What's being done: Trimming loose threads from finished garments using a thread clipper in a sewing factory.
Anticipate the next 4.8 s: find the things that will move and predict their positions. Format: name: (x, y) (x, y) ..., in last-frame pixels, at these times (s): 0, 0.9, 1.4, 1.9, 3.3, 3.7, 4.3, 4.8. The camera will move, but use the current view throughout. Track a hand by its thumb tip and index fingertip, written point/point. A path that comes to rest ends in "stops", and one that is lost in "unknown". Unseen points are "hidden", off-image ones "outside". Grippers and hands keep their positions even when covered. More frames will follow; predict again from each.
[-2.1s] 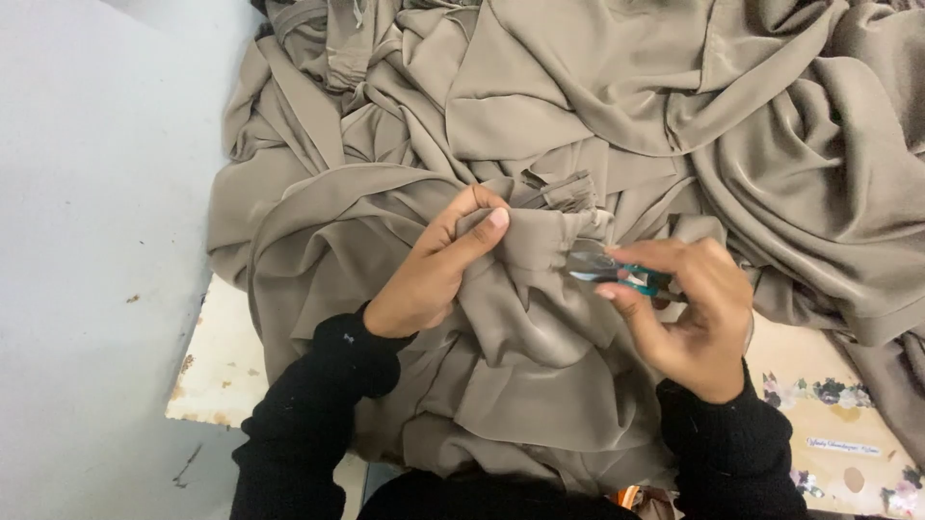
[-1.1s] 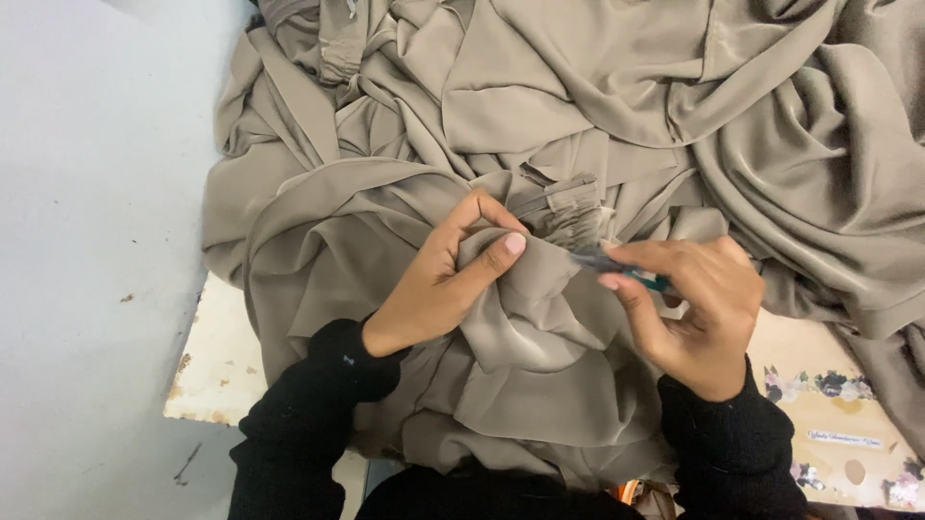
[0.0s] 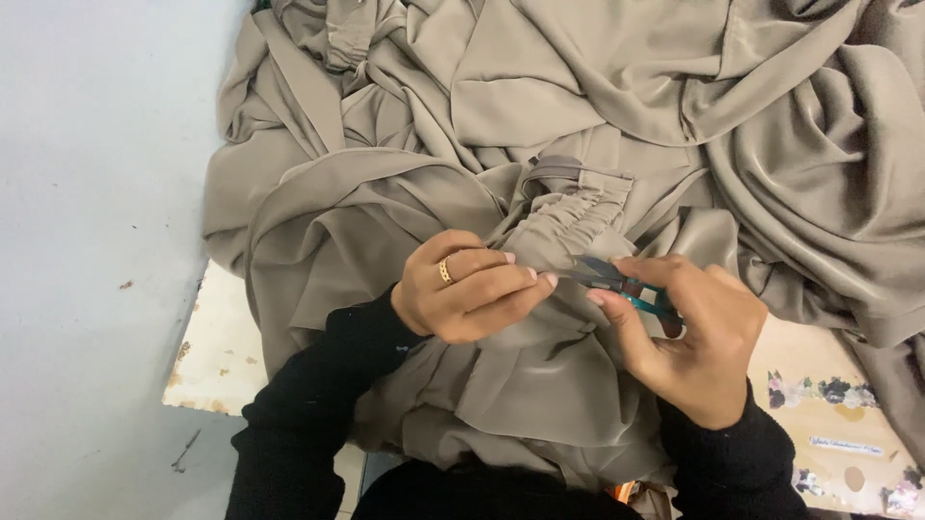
teal thread clipper: (627, 287) (624, 294) (622, 297) (904, 252) (601, 271) (668, 285) (793, 224) (623, 247)
taupe garment with elastic waistband: (538, 332) (565, 323) (537, 361) (572, 311) (543, 332) (546, 340) (560, 312) (542, 321)
left hand: (543, 273)/(549, 282) (496, 280)/(473, 252) (558, 349)/(549, 313) (491, 245)/(450, 219) (564, 285)/(554, 215) (560, 328)/(542, 279) (533, 251)/(533, 203) (522, 223)/(522, 228)
right hand: (593, 285)/(623, 274) (872, 252)/(884, 235) (570, 316)/(544, 251) (832, 231)/(800, 242) (609, 263)/(614, 263) (599, 308)/(621, 276) (725, 210)/(747, 195) (596, 247)/(612, 234)

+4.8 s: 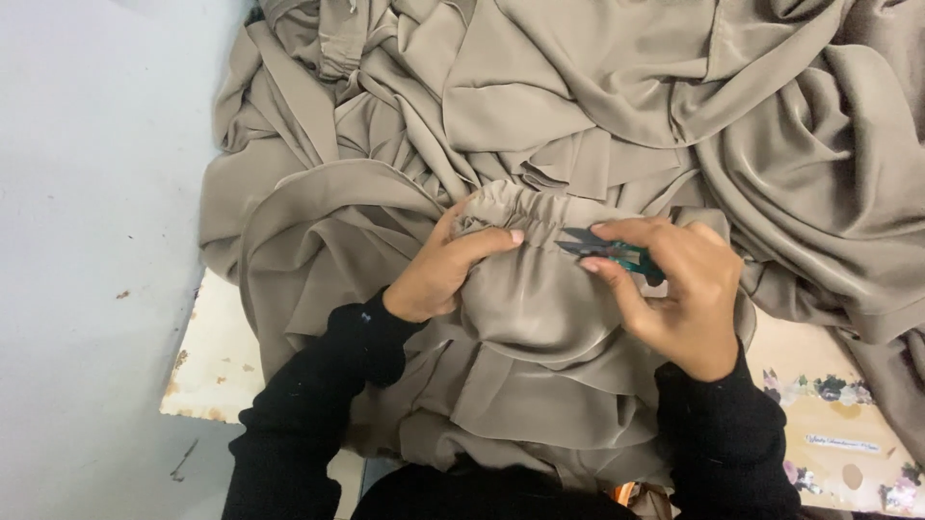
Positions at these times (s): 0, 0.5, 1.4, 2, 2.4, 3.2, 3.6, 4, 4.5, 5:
teal thread clipper: (613, 253) (610, 252) (640, 247) (626, 289) (582, 305) (606, 274) (590, 267) (708, 242) (617, 255) (567, 290)
taupe garment with elastic waistband: (535, 326) (532, 326) (530, 327) (546, 321) (523, 329) (522, 328) (524, 329) (529, 318) stops
left hand: (513, 230)/(514, 234) (535, 242)/(528, 230) (537, 255)/(511, 221) (513, 330)/(519, 372) (530, 240)/(518, 281) (532, 249)/(530, 283) (539, 255)/(505, 288) (502, 207)/(526, 207) (512, 237)/(491, 201) (487, 241)/(483, 176)
right hand: (586, 253)/(601, 241) (585, 254)/(601, 241) (609, 240)/(619, 234) (644, 266)/(628, 260) (552, 300)/(569, 276) (594, 271)/(610, 262) (591, 265)/(606, 260) (693, 235)/(716, 214) (583, 259)/(610, 234) (563, 264)/(568, 266)

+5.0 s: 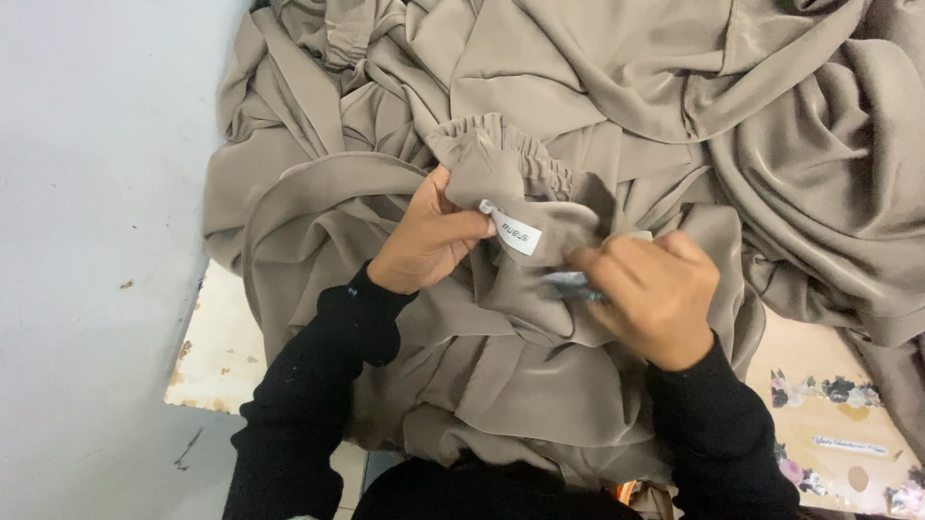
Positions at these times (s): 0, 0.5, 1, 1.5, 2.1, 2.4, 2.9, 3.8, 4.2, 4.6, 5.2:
teal thread clipper: (578, 286) (577, 293) (577, 300) (576, 307) (624, 262) (619, 263) (612, 275) (655, 259) (662, 252) (625, 265) (602, 270)
left hand: (497, 234)/(494, 169) (460, 231)/(484, 159) (564, 326)/(583, 217) (541, 225)/(538, 189) (541, 217)/(534, 181) (544, 223)/(537, 185) (555, 225)/(548, 223) (512, 243)/(517, 233) (525, 217)/(538, 223) (496, 203)/(530, 195) (494, 200)/(520, 211)
right hand: (574, 259)/(580, 262) (578, 281)/(572, 319) (591, 264)/(592, 298) (545, 291)/(563, 276) (590, 243)/(606, 250) (587, 245)/(604, 257) (578, 258)/(592, 271) (605, 265)/(607, 259) (610, 248)/(616, 238) (627, 260)/(642, 249) (608, 270)/(620, 257)

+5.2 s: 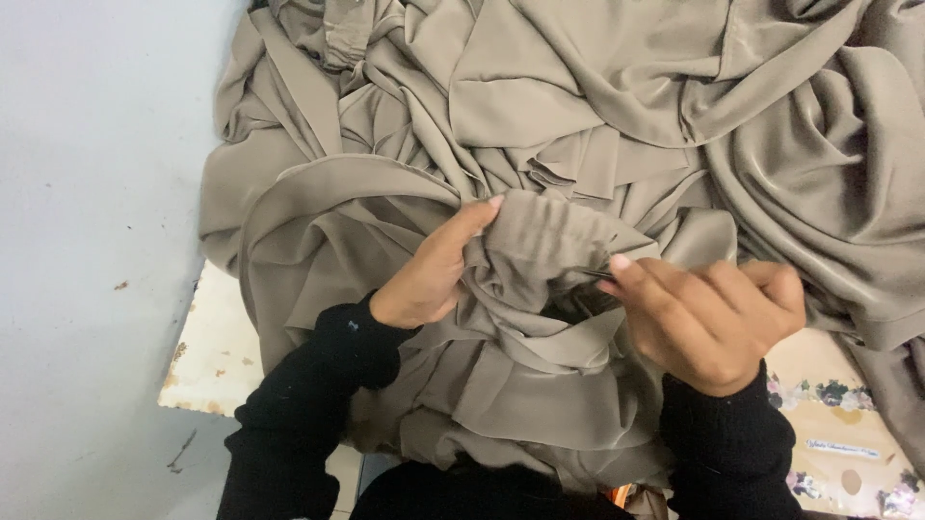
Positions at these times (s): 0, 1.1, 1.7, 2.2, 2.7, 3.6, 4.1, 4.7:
teal thread clipper: (601, 274) (638, 270) (609, 274) (605, 277) (603, 283) (648, 276) (670, 272) (665, 263)
taupe garment with elastic waistband: (535, 326) (535, 331) (533, 331) (533, 332) (533, 335) (554, 321) (548, 336) (542, 340)
left hand: (493, 203)/(519, 214) (528, 250)/(494, 239) (530, 258)/(494, 249) (532, 263)/(496, 253) (529, 266)/(544, 226) (450, 296)/(416, 316) (531, 282)/(535, 159) (557, 292)/(540, 261)
right hand: (607, 274)/(619, 261) (617, 269)/(630, 249) (602, 270)/(614, 259) (623, 259)/(613, 257) (630, 258)/(611, 265) (700, 237)/(703, 231) (612, 276)/(605, 267) (604, 265)/(607, 276)

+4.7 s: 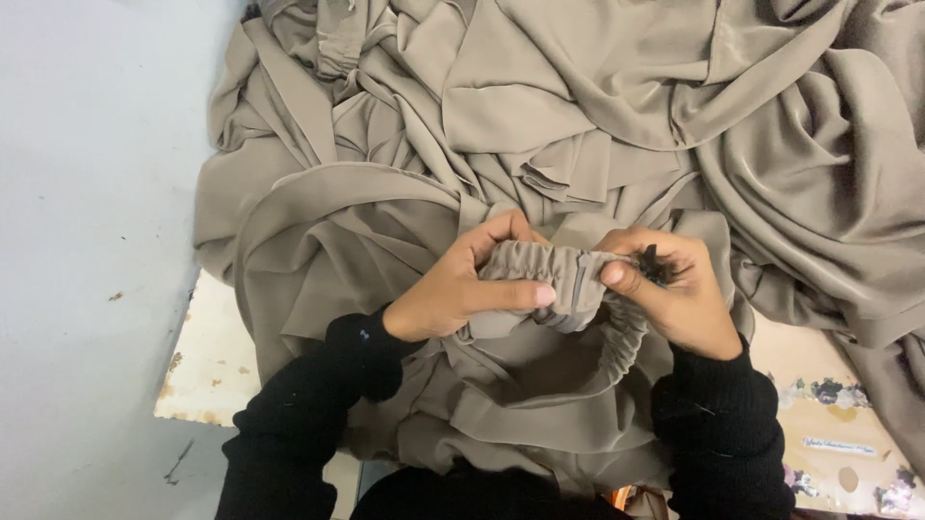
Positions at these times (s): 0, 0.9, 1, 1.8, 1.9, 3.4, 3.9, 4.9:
teal thread clipper: (655, 266) hidden hidden (707, 233) (715, 224) (687, 282) (600, 246) (640, 251)
taupe garment with elastic waistband: (535, 344) (544, 343) (544, 340) (533, 327) (532, 327) (522, 324) stops
left hand: (548, 296)/(531, 266) (522, 317)/(514, 328) (512, 298)/(507, 318) (510, 241)/(508, 220) (516, 235)/(499, 235) (503, 208)/(503, 223) (520, 227)/(511, 220) (510, 222)/(498, 204)
right hand: (594, 269)/(598, 279) (619, 289)/(609, 311) (622, 281)/(611, 292) (650, 228)/(641, 236) (656, 221)/(651, 229) (655, 263)/(697, 244) (632, 233)/(617, 238) (597, 247)/(650, 224)

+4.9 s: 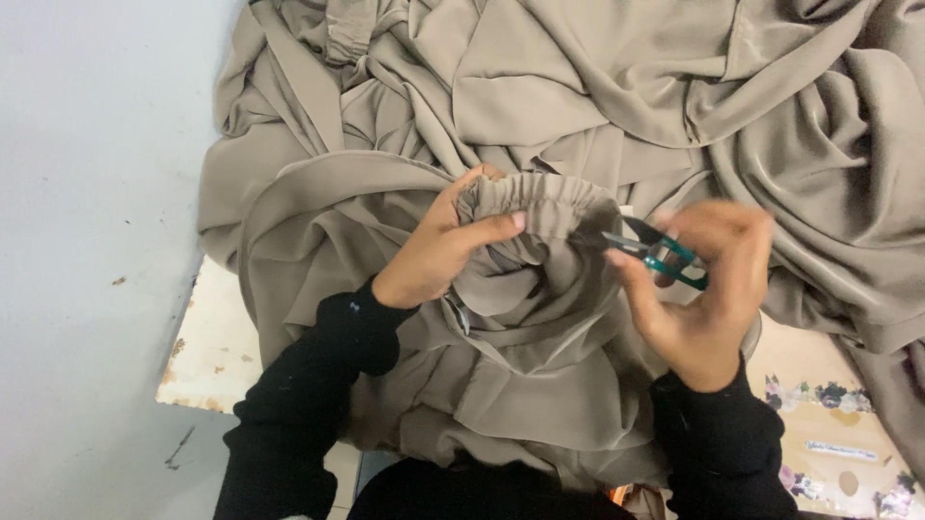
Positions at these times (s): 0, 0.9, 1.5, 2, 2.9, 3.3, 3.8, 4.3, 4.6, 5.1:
teal thread clipper: (658, 253) (689, 256) (610, 269) (619, 265) (583, 280) (580, 275) (643, 272) (726, 252) (590, 276) (658, 187)
left hand: (524, 219)/(512, 200) (534, 249)/(481, 165) (546, 244)/(529, 199) (546, 256)/(536, 211) (546, 244)/(542, 202) (546, 244)/(534, 205) (524, 229)/(537, 196) (538, 244)/(533, 254) (517, 250)/(538, 206) (563, 264)/(552, 233)
right hand: (613, 247)/(669, 226) (633, 249)/(635, 256) (582, 267)/(600, 251) (588, 259)/(611, 251) (591, 271)/(602, 272) (582, 273)/(602, 273) (573, 293)/(671, 165) (679, 224)/(672, 220) (552, 275)/(562, 253) (601, 181)/(604, 184)

